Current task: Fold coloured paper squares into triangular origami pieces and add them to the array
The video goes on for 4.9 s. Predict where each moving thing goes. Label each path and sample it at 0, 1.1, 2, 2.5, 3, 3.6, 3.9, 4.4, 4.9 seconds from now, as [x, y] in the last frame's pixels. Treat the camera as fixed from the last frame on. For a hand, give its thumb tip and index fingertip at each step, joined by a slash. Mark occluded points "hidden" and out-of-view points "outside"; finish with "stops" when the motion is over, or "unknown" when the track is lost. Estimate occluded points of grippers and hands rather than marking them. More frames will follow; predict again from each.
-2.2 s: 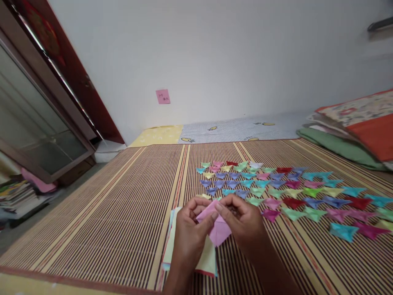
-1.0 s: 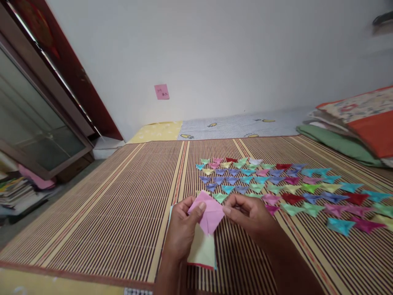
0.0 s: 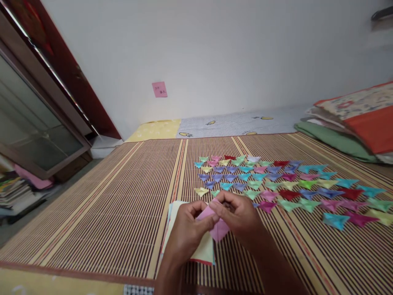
pink origami paper: [216, 221] [208, 196] [203, 197] [202, 193] [202, 194] [201, 201] [203, 205] [208, 207] [210, 209]
left hand: [222, 215]/[212, 222] [214, 204]/[209, 201] [204, 202]/[203, 201] [201, 200]/[205, 203] [200, 196]/[198, 200] [206, 199]/[206, 208] [208, 200]/[209, 209] [210, 202]/[211, 217] [213, 203]/[212, 221]
right hand: [211, 202]/[215, 212] [214, 199]/[217, 206] [209, 202]/[210, 203] [211, 198]/[212, 203] [213, 198]/[214, 207] [210, 199]/[213, 208] [212, 199]/[210, 202] [214, 203]/[214, 204] [216, 205]/[218, 210]

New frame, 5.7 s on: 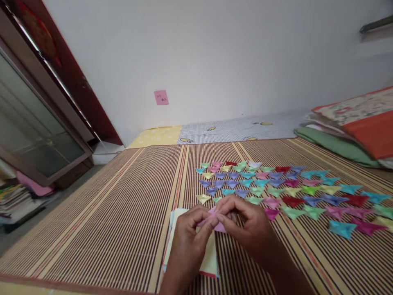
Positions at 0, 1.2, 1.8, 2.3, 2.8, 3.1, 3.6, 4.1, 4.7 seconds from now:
pink origami paper: [212, 220] [209, 218] [209, 218] [208, 220] [207, 211] [207, 209] [205, 210] [211, 215] [216, 212]
left hand: [219, 216]/[220, 231] [213, 214]/[209, 223] [215, 213]/[206, 215] [220, 217]/[215, 229] [208, 211]/[207, 213] [207, 210]/[206, 213] [205, 209]/[204, 212] [212, 213]/[207, 222] [221, 214]/[216, 220]
right hand: [220, 215]/[221, 222] [214, 211]/[218, 222] [216, 211]/[221, 220] [215, 213]/[220, 220] [209, 211]/[215, 220] [208, 212]/[214, 221] [213, 209]/[215, 224] [289, 190]/[309, 168] [224, 200]/[223, 212]

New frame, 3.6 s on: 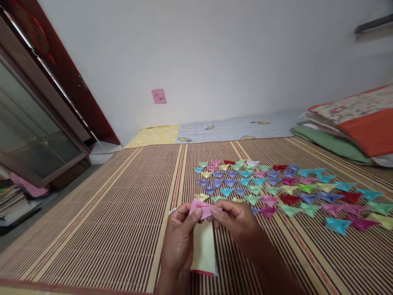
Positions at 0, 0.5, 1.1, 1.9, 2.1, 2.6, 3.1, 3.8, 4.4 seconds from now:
pink origami paper: [203, 209] [209, 214] [214, 211] [213, 213] [208, 213] [203, 207] [208, 220] [215, 217] [216, 212]
left hand: [203, 208]/[202, 211] [210, 211]/[206, 221] [219, 213]/[214, 218] [222, 215]/[224, 223] [219, 215]/[216, 225] [207, 209]/[206, 214] [222, 219]/[216, 232] [207, 206]/[207, 225] [211, 213]/[213, 205]
right hand: [211, 208]/[213, 223] [286, 188]/[305, 166] [222, 199]/[221, 211] [216, 200]/[219, 212] [210, 204]/[214, 213] [208, 208]/[213, 217] [213, 211]/[214, 215] [216, 202]/[220, 215] [218, 196]/[219, 208]

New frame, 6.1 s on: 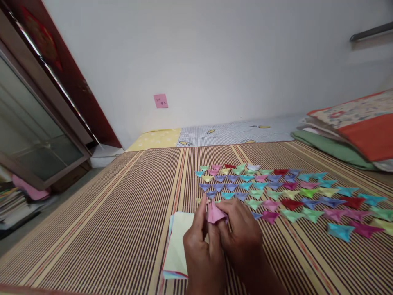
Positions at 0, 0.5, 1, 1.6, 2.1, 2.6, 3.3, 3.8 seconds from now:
pink origami paper: [216, 213] [219, 219] [214, 220] [210, 218] [219, 223] [219, 226] [213, 227] [209, 223]
left hand: [211, 218]/[206, 197] [211, 224]/[211, 201] [206, 217]/[208, 212] [201, 219]/[212, 217] [208, 217]/[213, 210] [228, 224]/[228, 232] [211, 213]/[210, 221] [203, 209]/[201, 226]
right hand: [221, 210]/[215, 210] [225, 212]/[215, 207] [219, 214]/[212, 208] [212, 206]/[212, 211] [219, 203]/[218, 215] [217, 209]/[219, 220] [216, 213]/[221, 226] [210, 222]/[223, 232]

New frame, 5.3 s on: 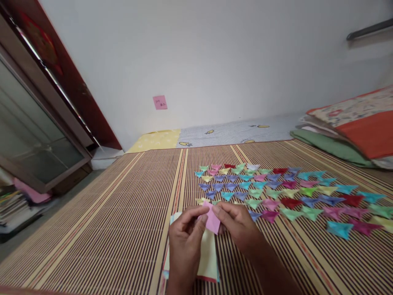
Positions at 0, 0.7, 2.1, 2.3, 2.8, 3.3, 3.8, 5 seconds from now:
pink origami paper: [211, 218] [208, 219] [210, 221] [211, 221] [211, 222] [212, 226] [202, 218] [205, 207]
left hand: [209, 215]/[209, 210] [210, 227]/[209, 213] [208, 216]/[204, 220] [208, 214]/[205, 220] [212, 216]/[207, 216] [217, 222]/[210, 230] [203, 214]/[202, 223] [208, 213]/[209, 205]
right hand: [212, 206]/[217, 225] [215, 213]/[212, 215] [211, 211]/[212, 220] [212, 209]/[215, 219] [212, 210]/[215, 216] [212, 207]/[213, 213] [210, 216]/[211, 228] [213, 207]/[213, 208]

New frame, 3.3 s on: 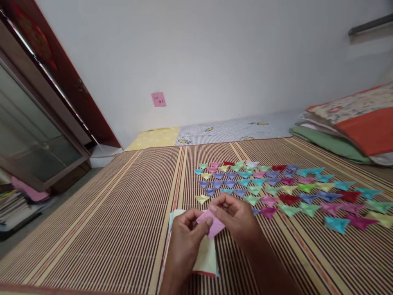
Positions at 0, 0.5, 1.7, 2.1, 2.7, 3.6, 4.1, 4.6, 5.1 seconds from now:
pink origami paper: [211, 223] [202, 215] [204, 204] [205, 203] [201, 208] [206, 213] [212, 219] [200, 211] [204, 213]
left hand: [216, 219]/[210, 227] [202, 211]/[202, 220] [208, 210]/[208, 202] [200, 209]/[202, 203] [199, 210]/[200, 209] [210, 213]/[207, 212] [215, 215]/[218, 228] [204, 210]/[201, 224] [203, 210]/[207, 228]
right hand: [211, 204]/[213, 210] [209, 213]/[211, 225] [213, 204]/[213, 205] [217, 205]/[209, 191] [208, 208]/[210, 216] [210, 204]/[209, 213] [212, 206]/[216, 215] [206, 210]/[211, 223] [209, 210]/[213, 222]

